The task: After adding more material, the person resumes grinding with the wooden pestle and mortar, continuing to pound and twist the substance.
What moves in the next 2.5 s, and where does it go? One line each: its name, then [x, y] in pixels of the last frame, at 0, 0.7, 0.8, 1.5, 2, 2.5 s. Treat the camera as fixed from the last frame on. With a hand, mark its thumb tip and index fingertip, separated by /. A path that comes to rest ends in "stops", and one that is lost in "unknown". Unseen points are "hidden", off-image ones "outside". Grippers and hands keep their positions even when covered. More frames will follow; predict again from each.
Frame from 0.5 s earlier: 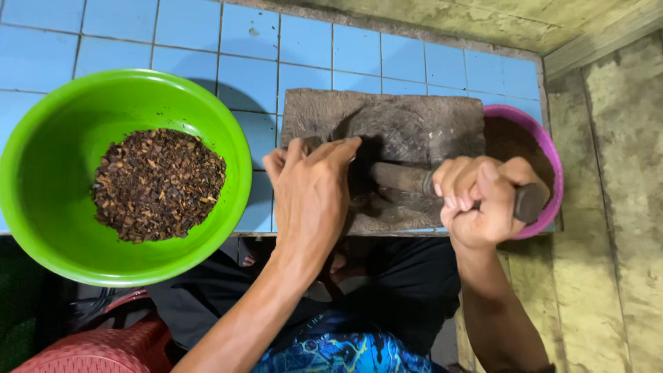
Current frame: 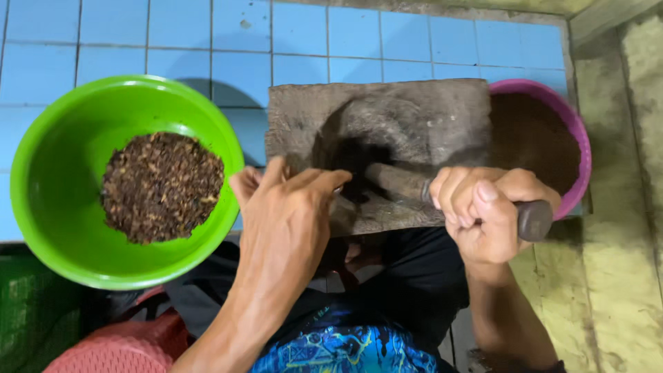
wooden pestle: [433, 192] [491, 214] [489, 202] [457, 202] [408, 170] [537, 234]
metal spoon: [338, 190] [341, 159] [333, 161] [323, 159] [316, 157] [359, 183]
left hand: [330, 192]/[350, 177] [319, 159]/[355, 142] [315, 168]/[344, 145] [330, 176]/[349, 156] [300, 184]/[319, 149] [347, 183]/[373, 168]
right hand: [478, 186]/[480, 225] [602, 245]/[570, 270] [595, 217]/[586, 244] [546, 205]/[531, 228] [431, 129]/[437, 166] outside/[658, 317]

